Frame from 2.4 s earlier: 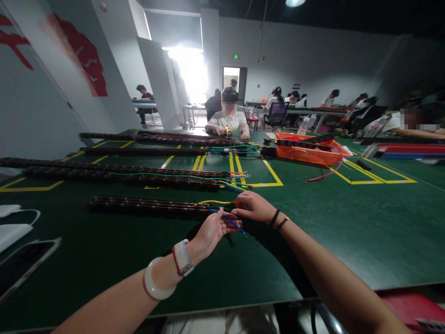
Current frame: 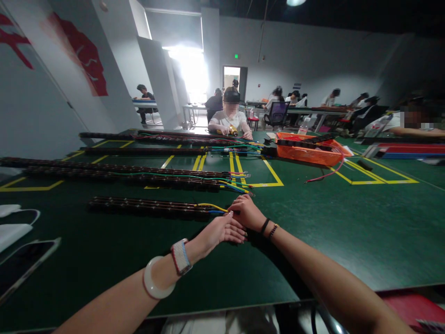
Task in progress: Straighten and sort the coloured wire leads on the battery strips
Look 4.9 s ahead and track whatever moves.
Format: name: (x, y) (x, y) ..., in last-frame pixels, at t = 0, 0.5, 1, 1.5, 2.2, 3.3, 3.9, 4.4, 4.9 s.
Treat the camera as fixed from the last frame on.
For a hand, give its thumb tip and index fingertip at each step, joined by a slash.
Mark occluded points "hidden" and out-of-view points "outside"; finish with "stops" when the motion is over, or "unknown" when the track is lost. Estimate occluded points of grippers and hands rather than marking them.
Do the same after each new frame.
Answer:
green wire lead: (219, 212) (223, 213) (228, 214) (233, 215) (234, 215) (227, 208) stops
blue wire lead: (218, 213) (213, 213) (220, 214) (227, 215) (228, 215) (232, 218) (230, 219) (227, 214) (222, 212)
left hand: (234, 212)/(243, 230) (225, 211)/(228, 212) (226, 210)/(233, 212) (226, 208)/(232, 211) (226, 209)/(233, 212) (226, 209)/(235, 214) (224, 209)/(233, 214) (224, 210)/(232, 211) (233, 214)/(239, 223)
right hand: (227, 214)/(229, 216) (225, 216)/(224, 213) (233, 216)/(239, 212) (233, 209)/(237, 208) (234, 200)/(229, 197) (234, 207)/(239, 208) (234, 211)/(239, 210) (233, 222)/(236, 215) (233, 219)/(235, 217)

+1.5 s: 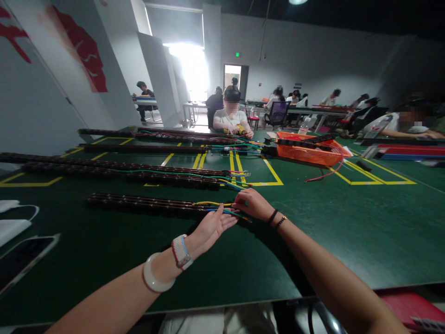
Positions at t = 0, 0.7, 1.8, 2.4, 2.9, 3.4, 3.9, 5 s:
green wire lead: (232, 213) (234, 214) (226, 207) (226, 206) (225, 207) stops
left hand: (225, 206)/(231, 209) (226, 208)/(233, 211) (225, 207)/(235, 212) (224, 207)/(233, 213) (224, 208)/(231, 209) (232, 212)/(239, 222) (241, 219)/(242, 238) (243, 226)/(239, 246)
right hand: (232, 207)/(237, 206) (234, 199)/(228, 196) (233, 206)/(239, 207) (233, 210)/(238, 208) (233, 220)/(235, 214) (232, 217)/(234, 215) (232, 217)/(234, 217) (228, 214)/(225, 202)

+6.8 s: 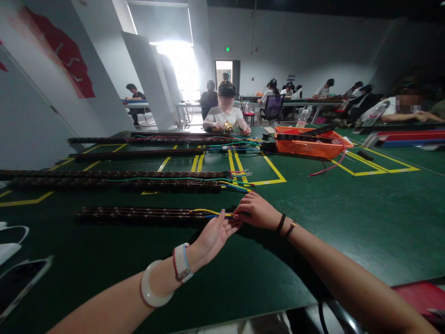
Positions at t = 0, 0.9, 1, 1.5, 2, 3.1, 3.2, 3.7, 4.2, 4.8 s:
green wire lead: hidden (234, 219) (233, 218) (234, 219) (229, 206) stops
blue wire lead: (213, 217) (225, 218) (224, 217) (225, 218) (231, 220) (230, 218) (231, 217) (225, 214) stops
left hand: (227, 210)/(236, 213) (231, 214)/(238, 217) (231, 215)/(238, 218) (231, 214)/(237, 218) (230, 212)/(239, 219) (230, 214)/(235, 217) (230, 214)/(235, 216) (243, 223)/(244, 232) (243, 223)/(244, 232) (246, 226)/(249, 238)
right hand: (235, 218)/(236, 216) (236, 201)/(230, 198) (237, 202)/(231, 197) (241, 225)/(248, 222) (240, 207)/(246, 207) (240, 230)/(246, 228) (241, 226)/(245, 225) (241, 219)/(233, 218) (240, 218)/(235, 214) (232, 219)/(228, 200)

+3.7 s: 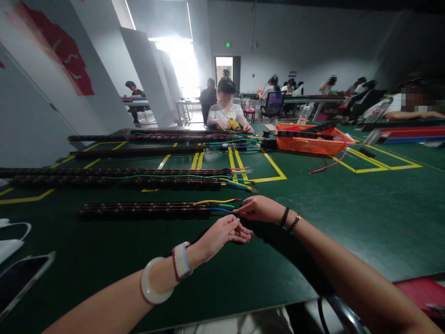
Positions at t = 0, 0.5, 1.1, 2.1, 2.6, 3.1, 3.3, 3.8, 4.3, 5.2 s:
green wire lead: (228, 206) (228, 206) (228, 206) hidden hidden (235, 215) stops
blue wire lead: (225, 211) (224, 211) (224, 211) (214, 213) (215, 213) (226, 214) stops
left hand: (243, 219)/(244, 228) (243, 220)/(244, 228) (245, 223)/(248, 234) (227, 210)/(232, 209) (228, 208)/(234, 211) stops
right hand: (241, 216)/(233, 215) (240, 215)/(235, 212) (232, 216)/(228, 197) (229, 214)/(227, 213) (235, 218)/(240, 212) (236, 202)/(238, 202) (233, 198)/(234, 197) (234, 200)/(231, 196) (235, 205)/(234, 200) (231, 197)/(232, 197)

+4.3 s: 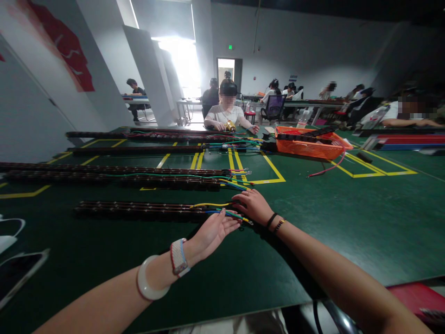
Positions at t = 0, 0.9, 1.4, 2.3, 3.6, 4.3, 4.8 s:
yellow wire lead: (213, 205) (211, 197) (209, 195) (215, 200) stops
green wire lead: (234, 215) (233, 215) (234, 215) (231, 213) (228, 208) stops
right hand: (234, 206)/(233, 201) (230, 198)/(231, 198) (227, 190)/(226, 189) (236, 222)/(241, 217) (235, 209)/(239, 209) (235, 209)/(239, 209) (233, 231)/(241, 224)

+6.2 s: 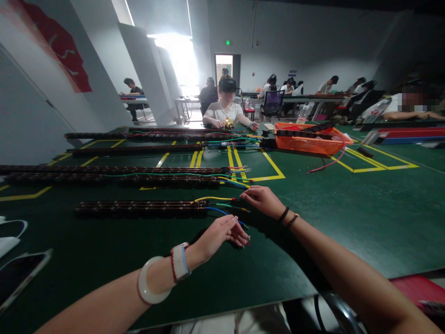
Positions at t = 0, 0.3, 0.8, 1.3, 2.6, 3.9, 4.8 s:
blue wire lead: (223, 212) (223, 212) (223, 212) (222, 211) (213, 210) (227, 214) (228, 214)
left hand: (240, 217)/(244, 232) (242, 220)/(243, 238) (242, 220)/(243, 238) (242, 220)/(244, 235) (226, 207)/(234, 210) stops
right hand: (242, 197)/(242, 200) (249, 188)/(251, 190) (231, 215)/(228, 197) (228, 214)/(227, 209) (234, 220)/(235, 213) (242, 198)/(236, 200) (237, 205)/(237, 205)

